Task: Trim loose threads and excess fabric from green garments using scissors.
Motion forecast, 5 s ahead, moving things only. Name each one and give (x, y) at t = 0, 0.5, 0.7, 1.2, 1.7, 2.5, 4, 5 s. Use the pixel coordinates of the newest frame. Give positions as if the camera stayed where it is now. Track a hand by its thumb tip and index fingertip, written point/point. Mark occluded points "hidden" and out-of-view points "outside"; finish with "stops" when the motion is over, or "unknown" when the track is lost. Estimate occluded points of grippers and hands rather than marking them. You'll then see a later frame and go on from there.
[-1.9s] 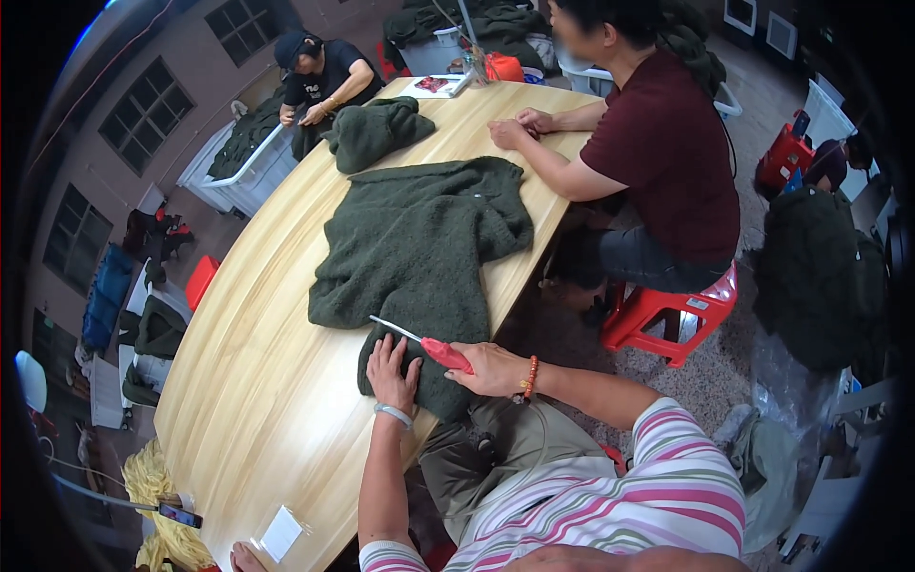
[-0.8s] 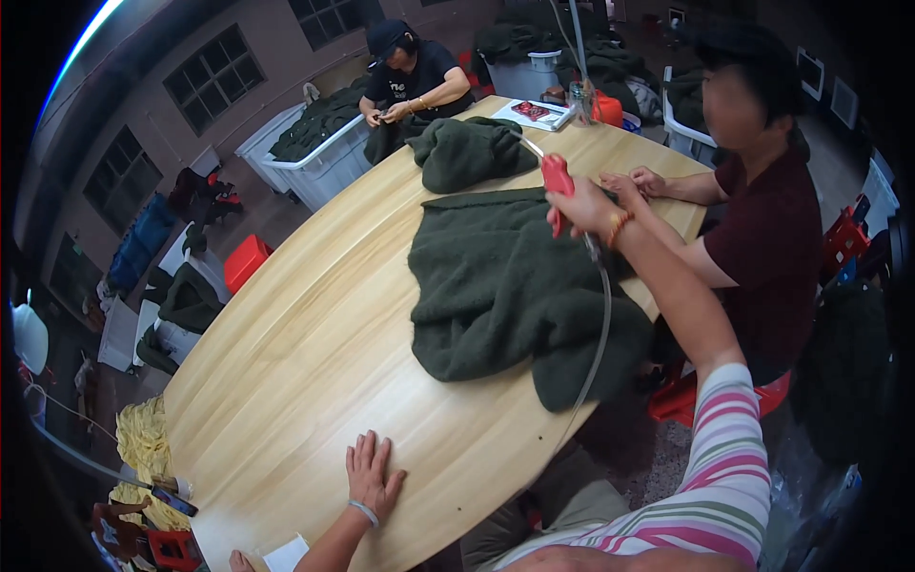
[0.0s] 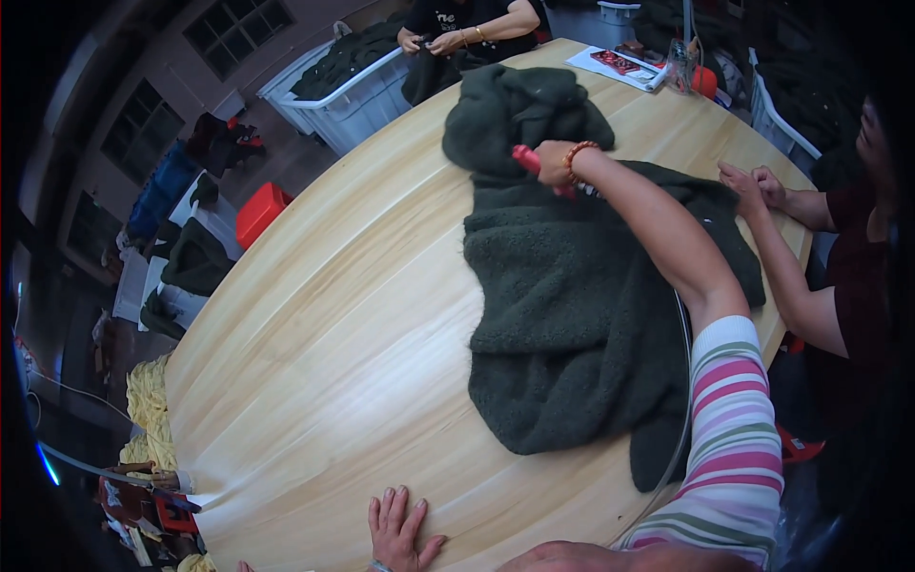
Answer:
red air blow gun with metal nozzle: (532, 160) (434, 398) (467, 445) (606, 460) (690, 336) (541, 436) (591, 508) (547, 522)
dark green knit cardigan: (520, 114) (425, 284) (385, 371) (372, 387) (376, 392) (433, 458) (436, 444) (436, 442)
left hand: (442, 534)/(422, 500) (449, 526)/(427, 494) (440, 512)/(420, 488) (423, 511)/(420, 504) (455, 444)/(445, 430) (439, 456)/(451, 445) (422, 439)/(434, 429) (424, 446)/(445, 438)
right hand: (548, 176)/(552, 178) (460, 418)/(461, 401) (492, 473)/(486, 453) (598, 498)/(583, 463) (683, 366)/(685, 348) (537, 468)/(528, 445) (586, 530)/(586, 507) (553, 541)/(565, 520)

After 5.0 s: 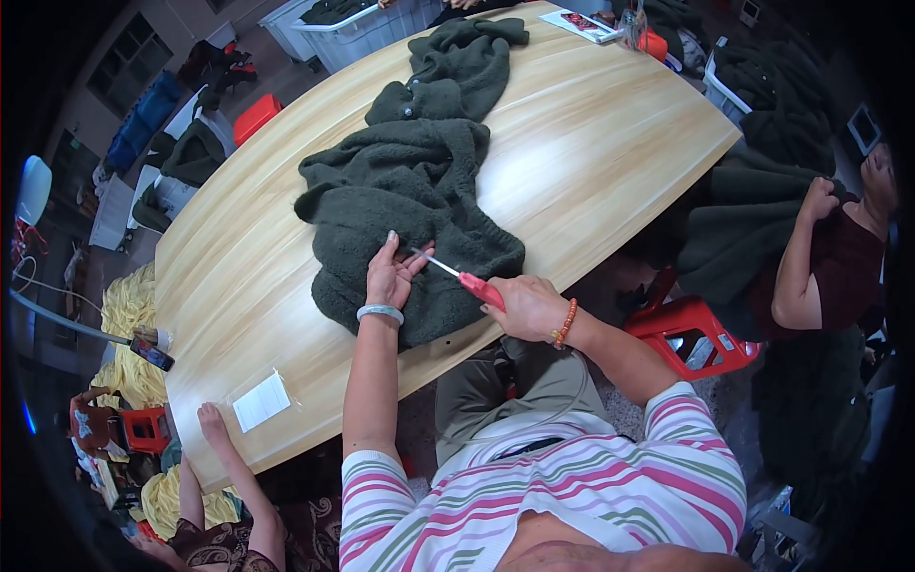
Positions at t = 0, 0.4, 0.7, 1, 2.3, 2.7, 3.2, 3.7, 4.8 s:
red air blow gun with metal nozzle: (482, 290) (483, 282) (523, 283) (506, 292) (542, 297) (542, 310) (557, 297) (566, 298) (584, 307)
dark green knit cardigan: (400, 229) (403, 227) (404, 226) (402, 226) (402, 227) (401, 225) (402, 228) (406, 230) (382, 224)
left hand: (391, 232)/(407, 232) (384, 230)/(404, 230) (405, 243)/(415, 244) (406, 229)/(412, 229) (437, 246)/(446, 246) (438, 247)/(446, 250) (407, 242)/(424, 233) (452, 264)/(476, 274) (345, 318)/(344, 309)
right hand: (487, 307)/(497, 295) (488, 302)/(494, 288) (522, 301)/(526, 286) (512, 310)/(516, 295) (546, 315)/(549, 301) (547, 327)/(554, 315) (557, 315)/(556, 297) (563, 316)/(563, 297) (579, 326)/(578, 307)

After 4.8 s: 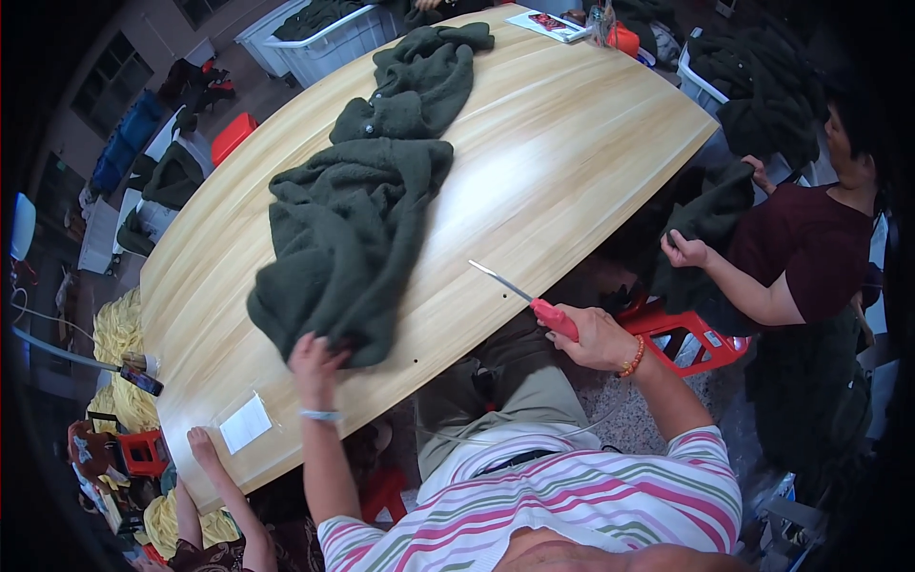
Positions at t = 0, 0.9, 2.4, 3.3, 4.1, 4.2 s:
red air blow gun with metal nozzle: (553, 319) (563, 311) (419, 200) (521, 330) (522, 377) (523, 375)
dark green knit cardigan: (347, 246) (296, 258) (309, 292) (318, 320) (338, 323) (338, 321)
left hand: (317, 341)/(316, 333) (360, 260)/(348, 235) (342, 329)/(342, 315) (398, 373)/(391, 365) (424, 349)/(415, 342) (424, 347)/(416, 339)
right hand: (548, 339)/(547, 319) (557, 328)/(557, 313) (436, 222)/(435, 212) (523, 350)/(515, 326) (532, 387)/(528, 371) (532, 387)/(528, 371)

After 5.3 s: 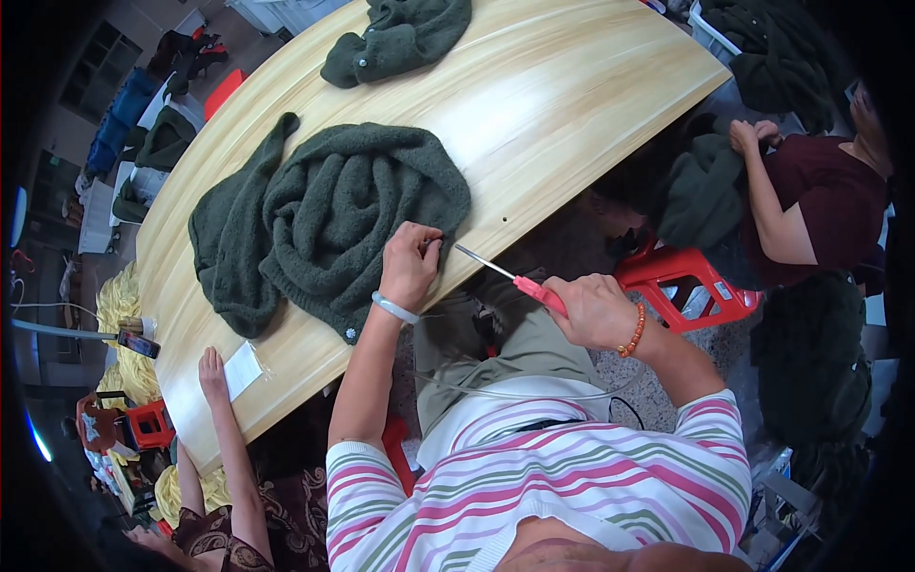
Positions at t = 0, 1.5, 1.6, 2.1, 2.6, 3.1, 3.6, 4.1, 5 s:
red air blow gun with metal nozzle: (539, 295) (545, 265) (540, 261) (513, 208) (494, 191) (482, 134) (488, 140) stops
dark green knit cardigan: (339, 222) (217, 312) (216, 319) (207, 327) stops
left hand: (436, 243)/(437, 236) (327, 306)/(304, 287) (349, 308)/(322, 287) (377, 332)/(352, 303) (375, 304)/(352, 277) (370, 240)/(352, 217) unknown
right hand: (551, 310)/(555, 295) (541, 284)/(536, 273) (537, 281)/(531, 271) (503, 224)/(496, 221) (486, 203)/(483, 205) (474, 144)/(473, 151) (480, 152)/(477, 156) (482, 159)/(479, 163) (487, 158)/(484, 163)

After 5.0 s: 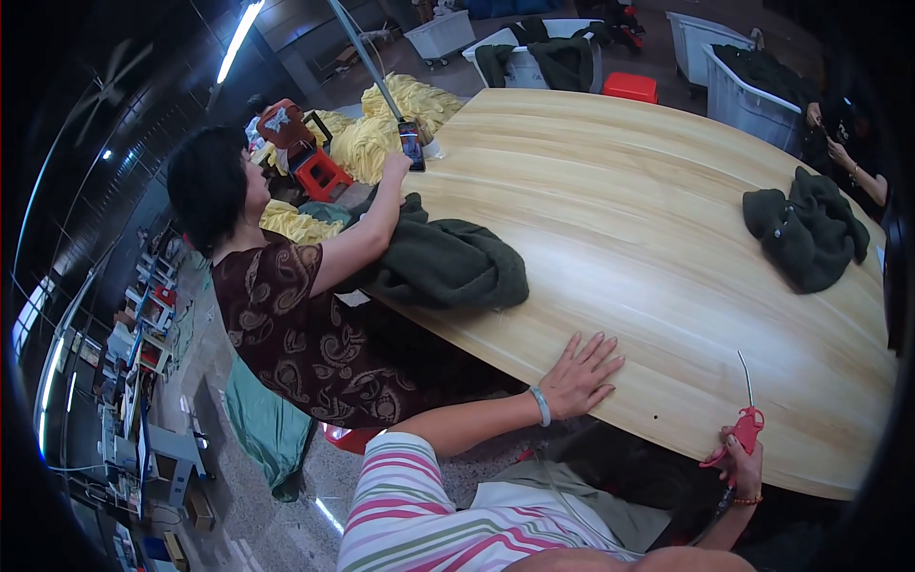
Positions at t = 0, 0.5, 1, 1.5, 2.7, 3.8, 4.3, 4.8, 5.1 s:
left hand: (609, 389)/(620, 357) (607, 391)/(619, 362) (588, 385)/(603, 362) unknown

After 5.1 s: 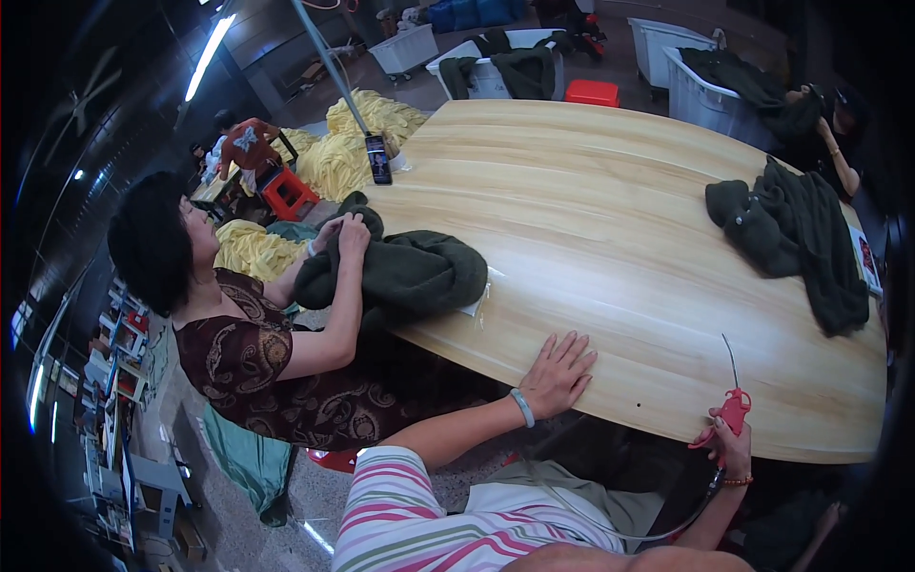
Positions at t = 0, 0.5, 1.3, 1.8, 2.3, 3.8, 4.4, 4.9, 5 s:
red air blow gun with metal nozzle: (733, 412) (706, 430) (703, 442) (707, 438) (742, 471) (722, 528) (683, 521) (655, 496) (652, 493)
dark green knit cardigan: (753, 226) (753, 226) (753, 226) (753, 226) (753, 226) (671, 365) (666, 359) (673, 357) (676, 354)
left hand: (587, 378)/(593, 353) (545, 388)/(555, 367) (543, 394)/(552, 370) (540, 386)/(550, 367) (646, 370)/(667, 349) (667, 355)/(663, 326) (650, 378)/(653, 365) (652, 382)/(654, 375) (649, 376)/(651, 373)
right hand: (720, 416)/(714, 412) (688, 438)/(678, 447) (683, 448)/(673, 456) (687, 442)/(678, 447) (728, 472)/(723, 460) (707, 525)/(710, 513) (666, 529)/(678, 517) (642, 515)/(656, 507) (637, 512)/(653, 501)

